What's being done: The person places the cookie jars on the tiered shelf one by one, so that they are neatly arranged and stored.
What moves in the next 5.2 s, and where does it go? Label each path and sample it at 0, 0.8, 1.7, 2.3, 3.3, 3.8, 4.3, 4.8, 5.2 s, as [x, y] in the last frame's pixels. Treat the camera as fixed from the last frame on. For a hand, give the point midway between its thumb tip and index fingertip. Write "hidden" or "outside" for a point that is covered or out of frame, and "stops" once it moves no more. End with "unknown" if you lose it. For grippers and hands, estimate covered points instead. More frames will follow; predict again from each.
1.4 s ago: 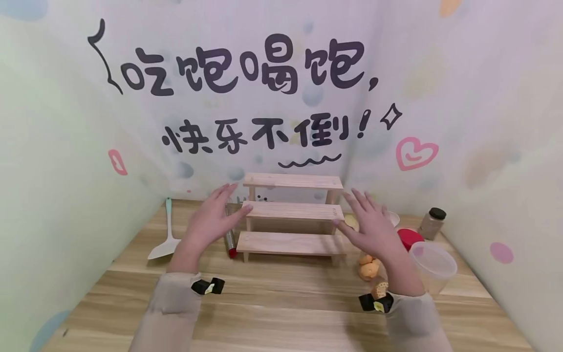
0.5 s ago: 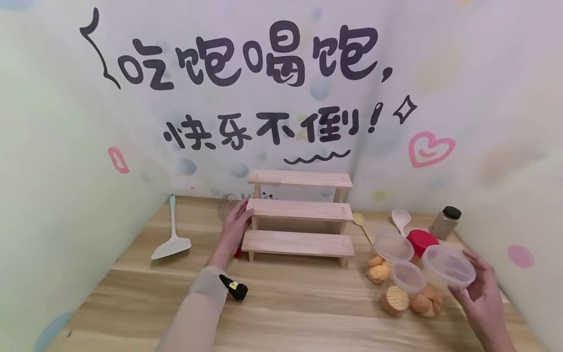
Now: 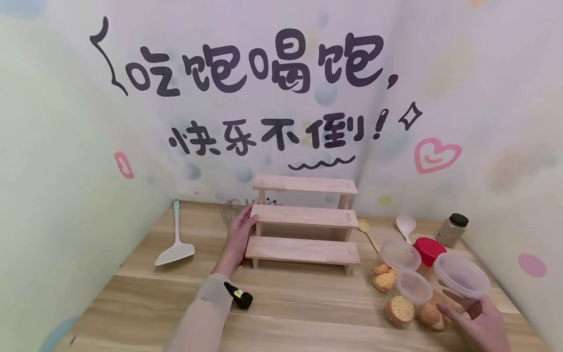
tall clear cookie jar: [449, 292] [419, 204] [285, 170] [286, 162] stops
right hand: [444, 290] [410, 205] [282, 165] [286, 166] [300, 163] [370, 185] [446, 248] [425, 253] [424, 255]

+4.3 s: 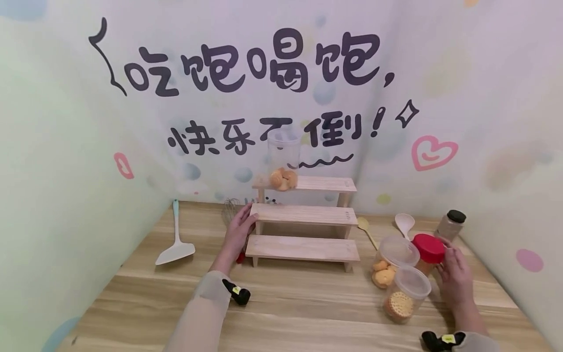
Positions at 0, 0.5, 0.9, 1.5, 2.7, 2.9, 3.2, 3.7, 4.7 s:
red-lidded cookie jar: [425, 255] [425, 255] [424, 254] [426, 254] [459, 210] [447, 204] [440, 199] [348, 177] [330, 166]
right hand: [443, 244] [423, 250] [422, 251] [425, 251] [463, 204] [452, 198] [439, 190] [350, 169] [332, 180]

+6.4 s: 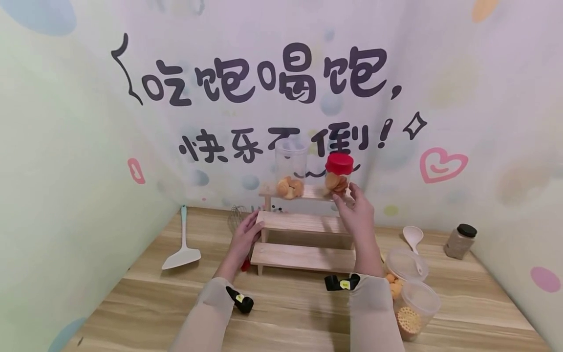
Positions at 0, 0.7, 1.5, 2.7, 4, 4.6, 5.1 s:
narrow clear jar of round biscuits: [415, 310] [415, 310] [415, 310] [305, 300] [304, 247] [288, 212] [288, 211]
right hand: [340, 188] [344, 193] [424, 286] [300, 307] [295, 245] [288, 219] [291, 221]

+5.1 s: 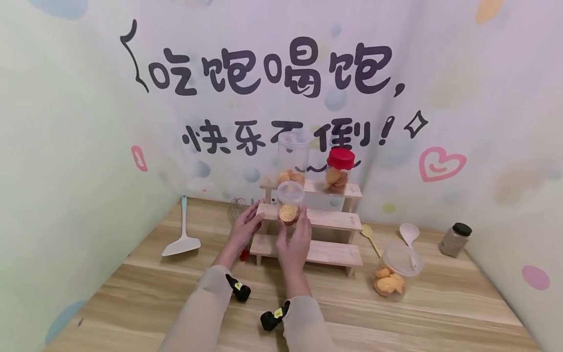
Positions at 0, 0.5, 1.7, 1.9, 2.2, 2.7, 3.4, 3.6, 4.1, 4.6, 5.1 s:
right hand: [292, 213] [291, 213] [291, 213] [292, 213] [292, 213] [290, 232] [367, 266] [399, 263] [395, 265] [395, 266] [393, 259]

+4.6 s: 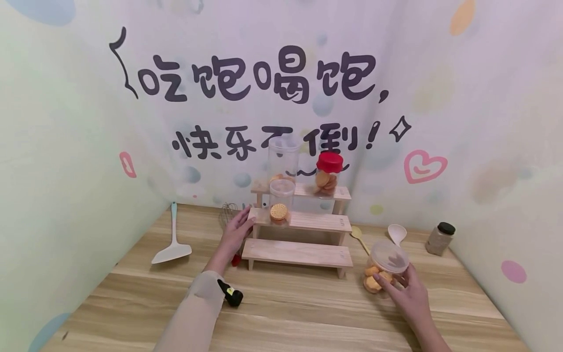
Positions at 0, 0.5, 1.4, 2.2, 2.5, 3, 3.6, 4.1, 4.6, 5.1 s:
short wide clear cookie jar: [384, 268] [382, 263] [388, 240] [389, 238] [391, 234] [345, 222] [337, 214] [334, 213] [331, 212] hidden
right hand: [384, 266] [382, 259] [386, 234] [388, 231] [389, 225] [348, 215] [338, 218] [334, 219] [331, 217] unknown

